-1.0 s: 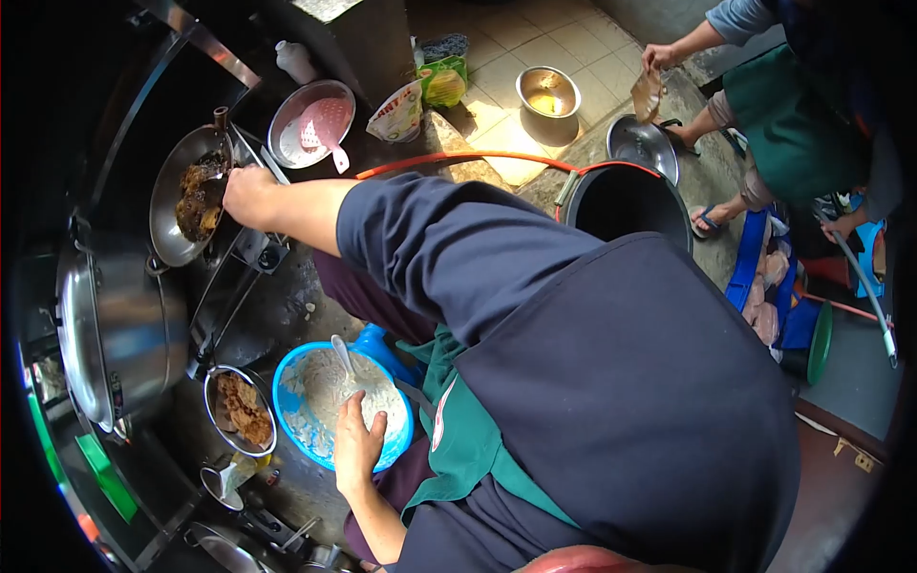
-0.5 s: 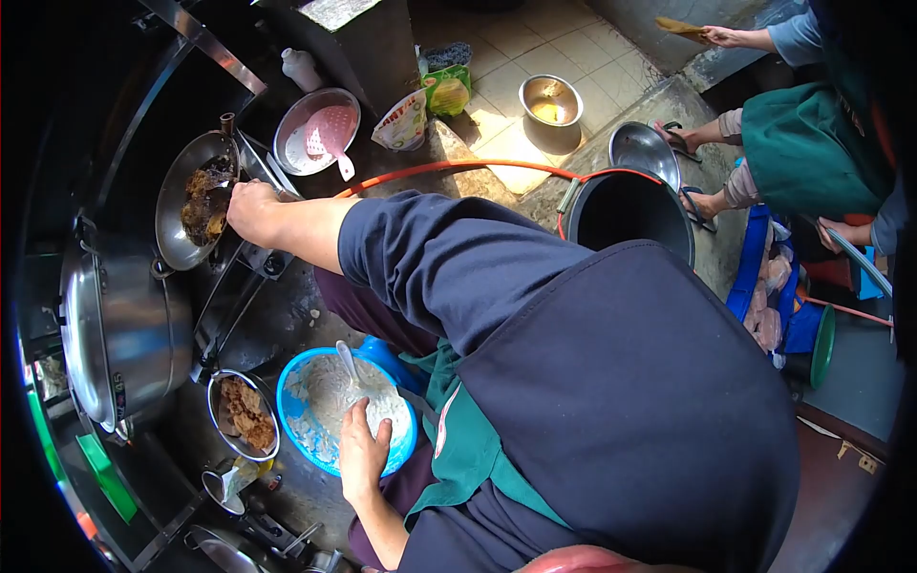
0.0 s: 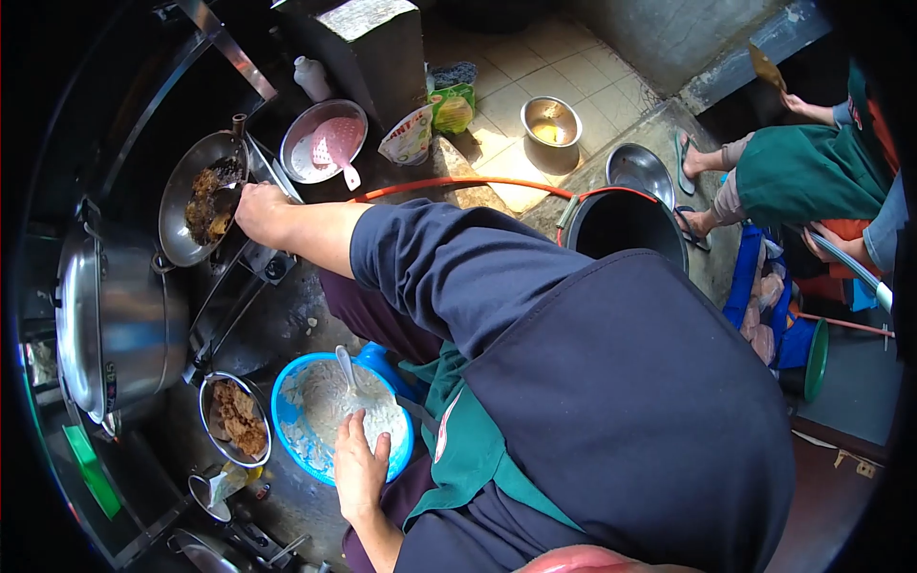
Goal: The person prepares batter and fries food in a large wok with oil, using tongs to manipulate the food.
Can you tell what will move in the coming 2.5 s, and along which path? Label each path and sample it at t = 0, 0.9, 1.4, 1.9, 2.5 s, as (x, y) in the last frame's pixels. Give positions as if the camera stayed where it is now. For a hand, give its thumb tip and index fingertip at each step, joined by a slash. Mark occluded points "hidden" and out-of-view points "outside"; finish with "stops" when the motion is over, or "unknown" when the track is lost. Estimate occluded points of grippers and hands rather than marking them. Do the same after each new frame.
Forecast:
metal spatula: (228, 188) (218, 215) (219, 208) (211, 237) (210, 243)
left hand: (383, 438)/(358, 412) (374, 454)/(342, 433) (372, 463)/(341, 442) stops
right hand: (261, 223)/(255, 210) (254, 217)/(259, 210) (256, 201)/(258, 192) (253, 226)/(244, 217) (251, 229)/(252, 223)

